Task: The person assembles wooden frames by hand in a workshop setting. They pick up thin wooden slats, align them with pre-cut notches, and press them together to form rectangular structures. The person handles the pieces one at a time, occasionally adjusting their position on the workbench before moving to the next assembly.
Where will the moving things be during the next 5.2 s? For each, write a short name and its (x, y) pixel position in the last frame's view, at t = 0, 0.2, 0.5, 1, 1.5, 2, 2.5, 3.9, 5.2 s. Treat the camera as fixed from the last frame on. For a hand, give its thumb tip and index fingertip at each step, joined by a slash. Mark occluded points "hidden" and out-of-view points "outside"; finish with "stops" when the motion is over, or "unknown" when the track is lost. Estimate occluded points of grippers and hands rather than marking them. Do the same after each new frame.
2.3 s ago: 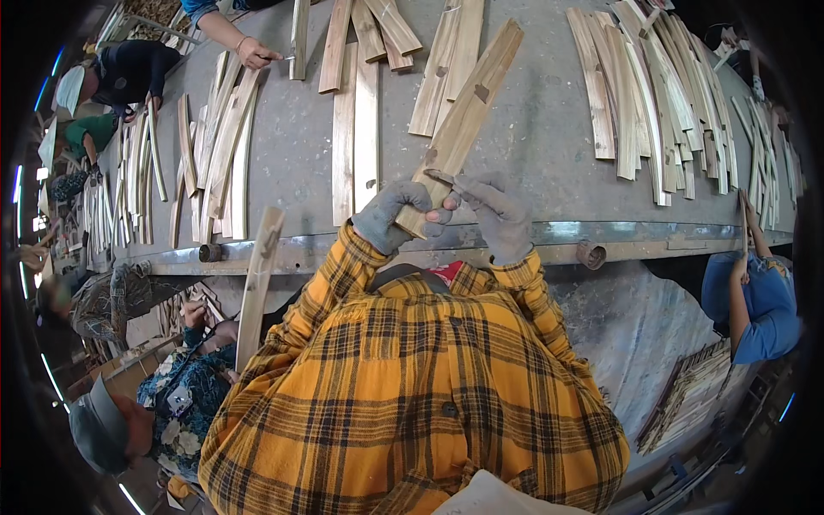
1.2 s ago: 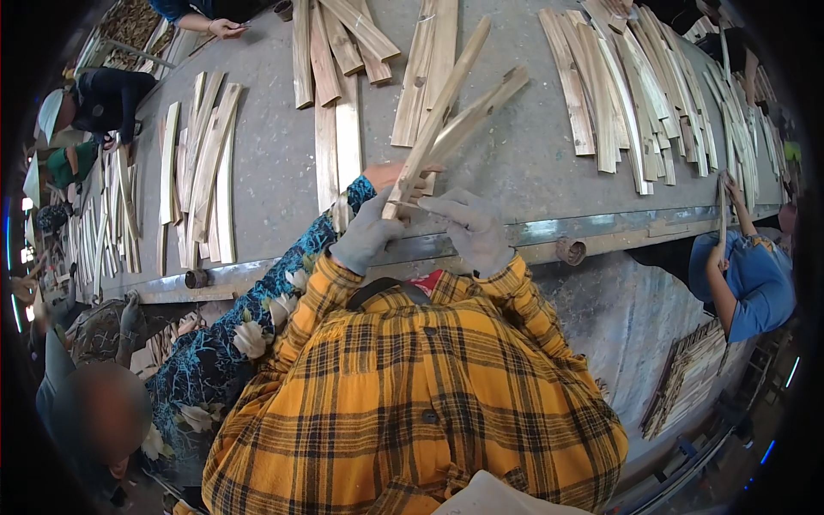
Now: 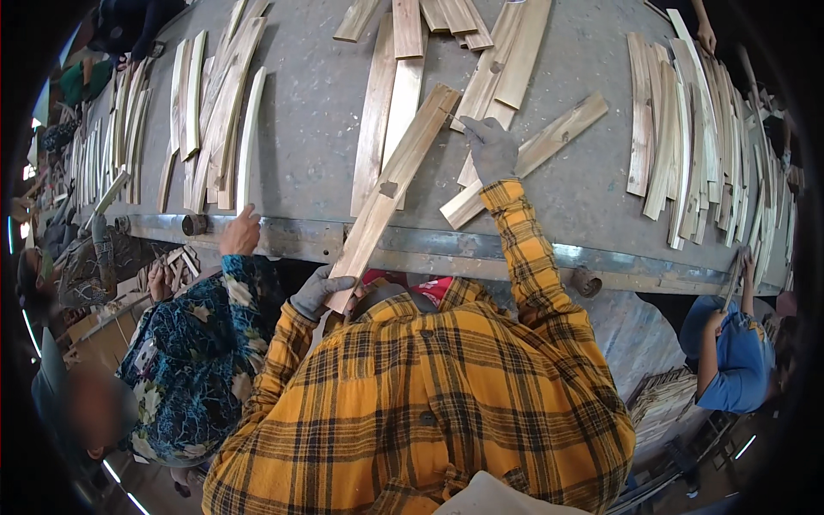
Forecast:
small metal putty knife: (458, 120) (453, 117) (455, 108) (450, 103) (446, 98) (443, 89) (452, 98) (558, 256) (553, 183)
knotted wooden slat with chalk marks: (390, 191) (395, 186) (393, 178) (391, 175) (394, 172) (393, 167) (397, 162) (468, 190) (469, 181)
left hand: (351, 280)/(360, 274) (354, 277)/(363, 266) (351, 269)/(360, 255) (349, 268)/(358, 257) (347, 265)/(353, 256) (347, 260)/(349, 256) (349, 258)/(350, 240) (366, 216)/(379, 191) (360, 216)/(375, 171)
right hand: (468, 133)/(463, 121) (470, 129)/(457, 117) (470, 125)/(459, 109) (464, 117)/(453, 105) (458, 113)/(448, 99) (464, 114)/(447, 91) (479, 120)/(457, 97) (559, 261)/(564, 258) (551, 209)/(554, 191)

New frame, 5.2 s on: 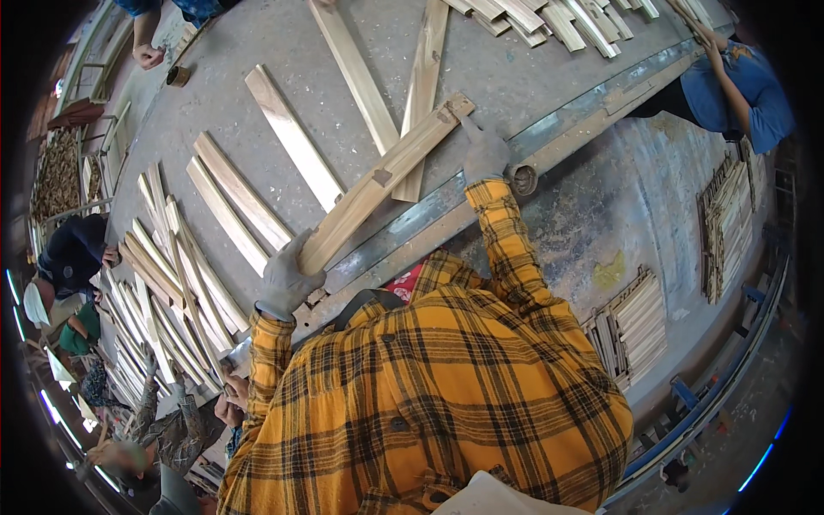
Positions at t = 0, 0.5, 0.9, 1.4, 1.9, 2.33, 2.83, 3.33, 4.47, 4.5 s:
small metal putty knife: (460, 118) (459, 125) (466, 114) (473, 119) (480, 112) (492, 132) (427, 139) (442, 135) (458, 124) (459, 124)
knotted wooden slat with chalk marks: (384, 178) (388, 175) (390, 173) (395, 169) (399, 167) (370, 183) (355, 202) (359, 197) (367, 188) (368, 187)
left hand: (322, 273)/(309, 231) (325, 270)/(313, 227) (322, 263)/(310, 218) (326, 258)/(314, 215) (328, 256)/(316, 213) (300, 275)/(291, 235) (291, 295)/(282, 255) (290, 289)/(281, 248) (294, 279)/(287, 234) (293, 277)/(287, 231)
right hand: (477, 140)/(466, 124) (468, 133)/(464, 135) (477, 121)/(475, 115) (480, 129)/(478, 122) (486, 127)/(484, 115) (485, 140)/(483, 128) (440, 157)/(436, 144) (446, 146)/(444, 134) (459, 136)/(458, 124) (462, 133)/(461, 121)

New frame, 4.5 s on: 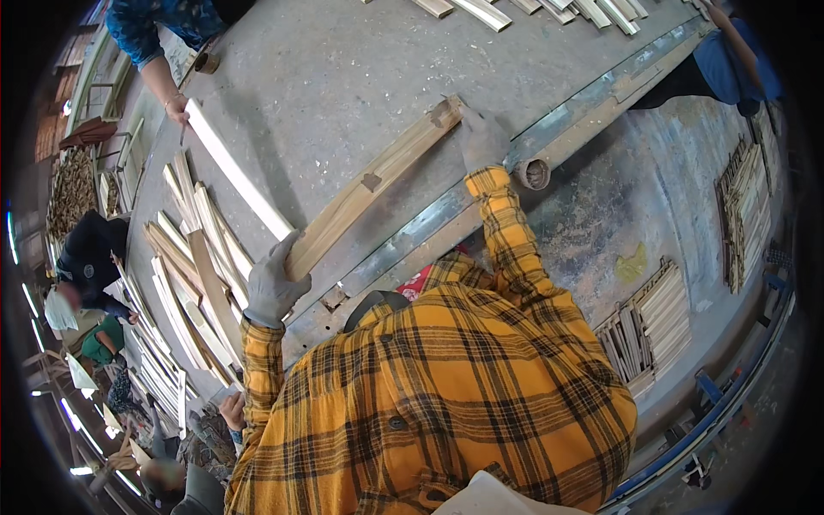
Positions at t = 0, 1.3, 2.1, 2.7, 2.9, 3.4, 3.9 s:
small metal putty knife: (461, 113) (457, 132) (459, 128) (440, 127) (468, 124) (448, 123) hidden
knotted wooden slat with chalk marks: (372, 183) (362, 193) (358, 196) (359, 188) (358, 189) (369, 151) outside
pale wooden slat: hidden hidden (276, 180) (276, 180) (276, 180) (276, 180) (293, 176)
left hand: (304, 275)/(295, 231) (311, 259)/(342, 261) (314, 255)/(336, 257) (314, 247)/(336, 251) (315, 248)/(336, 252) (372, 186)/(405, 183) (346, 217)/(307, 219)
right hand: (464, 122)/(463, 111) (464, 142)/(462, 131) (465, 137)/(449, 120) (458, 143)/(445, 127) (463, 125)/(462, 117) (430, 144)/(430, 140) outside

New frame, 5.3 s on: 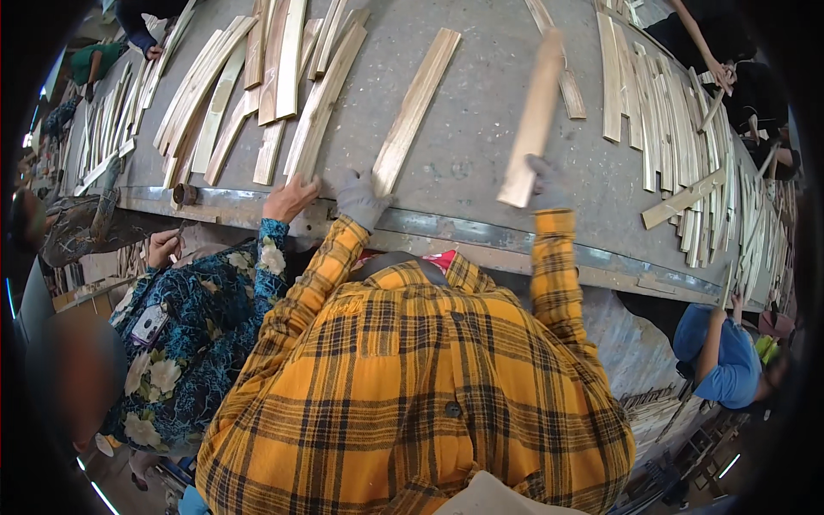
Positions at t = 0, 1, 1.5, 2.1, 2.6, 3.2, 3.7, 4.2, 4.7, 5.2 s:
small metal putty knife: hidden (471, 139) (569, 290) (552, 284) (514, 217) (496, 206) (504, 212) (500, 189) (492, 195) (487, 181)
pale wooden slat: (534, 118) (655, 170) stops
pale wooden slat: (415, 113) (464, 126) (540, 164) (555, 178) (561, 159) (542, 139) (533, 131) (534, 123) (536, 126) (489, 122)
left hand: (390, 195)/(369, 167) (432, 170)/(448, 180) (492, 192)/(492, 191) (497, 178)/(500, 195) (502, 162)/(510, 186) (485, 138)/(498, 165) (478, 143)/(481, 158) (477, 133)/(480, 150) (478, 138)/(476, 150) (438, 140)/(449, 163)
right hand: (531, 155)/(529, 153) (473, 156)/(474, 146) (580, 296)/(578, 296) (556, 290)/(559, 292) (530, 246)/(533, 229) (514, 237)/(511, 219) (510, 223)/(514, 211) (509, 212)/(513, 196) (505, 217)/(504, 206) (501, 201)/(498, 190)

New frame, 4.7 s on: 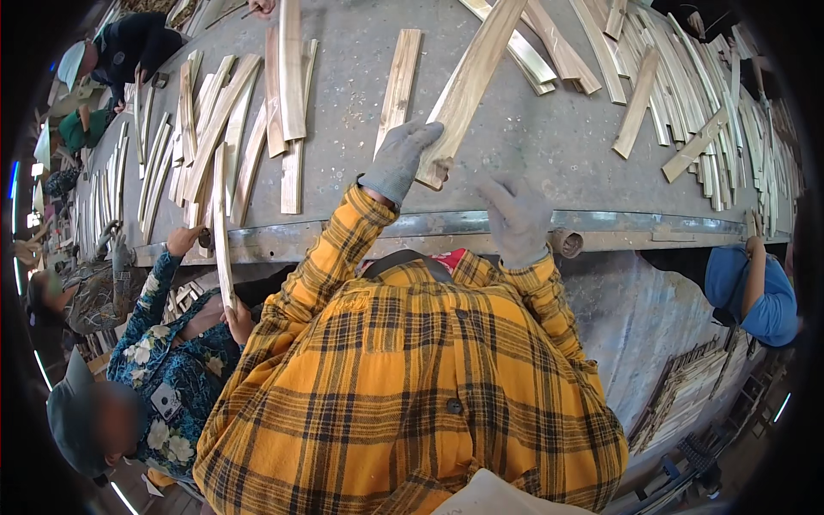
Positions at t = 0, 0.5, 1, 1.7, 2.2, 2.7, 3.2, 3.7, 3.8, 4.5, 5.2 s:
small metal putty knife: (469, 178) (466, 164) (479, 140) (477, 146) (476, 140) (476, 134) (475, 127) (439, 155) (439, 155) (470, 142) (449, 150)
pale wooden slat: (470, 88) (428, 102) (415, 112) (442, 130) (501, 130) (614, 130) (597, 100) stops
pale wooden slat: (397, 100) (397, 100) (397, 100) (397, 100) (424, 104) (401, 120) (372, 143) (388, 145) (388, 145) (368, 163) (410, 122)
left hand: (439, 122)/(444, 135) (407, 135)/(424, 156) (389, 179)/(413, 174) (407, 185)/(430, 200) (430, 192)/(399, 163) (396, 211)/(371, 178) (375, 228)/(348, 196) (374, 238)/(352, 202) (373, 238)/(351, 200) (341, 218)/(377, 225) (391, 203)/(415, 211)
right hand: (489, 198)/(483, 186) (485, 182)/(480, 171) (462, 154)/(460, 151) (454, 151)/(456, 146) (517, 153)/(508, 145) (621, 119)/(629, 120) (479, 136)/(470, 116) (458, 171)/(433, 150) (458, 172)/(435, 149) (471, 156)/(467, 152) (425, 161)/(432, 148)

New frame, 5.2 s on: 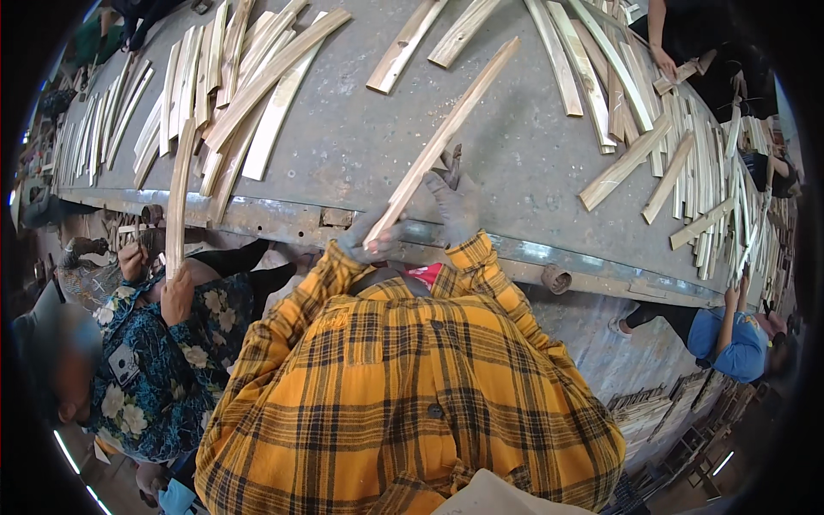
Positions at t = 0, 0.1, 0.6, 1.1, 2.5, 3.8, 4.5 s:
small metal putty knife: (456, 165) (458, 162) (466, 147) (474, 133) hidden (411, 163) (434, 157)
pale wooden slat: (440, 142) (451, 138) (654, 124) (643, 151) stops
tan wooden slat: (273, 77) (273, 77) (267, 65) (342, 118) (611, 150) hidden hidden
whitish wooden slat: (277, 106) (277, 106) (277, 106) (277, 106) (415, 117) (613, 159) (613, 159)
pale wooden slat: hidden hidden hidden (266, 135) (266, 135) (266, 135) (406, 150)
pale wooden slat: hidden hidden hidden (262, 105) (262, 105) (344, 91) (346, 92)
left hand: (384, 203)/(407, 217) (405, 191)/(428, 204) (253, 107)/(249, 92) (359, 189)/(367, 176) (380, 171)/(376, 161) (342, 119)/(325, 112) (385, 235)/(408, 208)
right hand: (430, 170)/(440, 157) (445, 169)/(456, 155) (629, 160)/(646, 162) (455, 145)/(458, 132) (433, 150)/(438, 128) (394, 178)/(399, 178) (410, 170)/(405, 171)

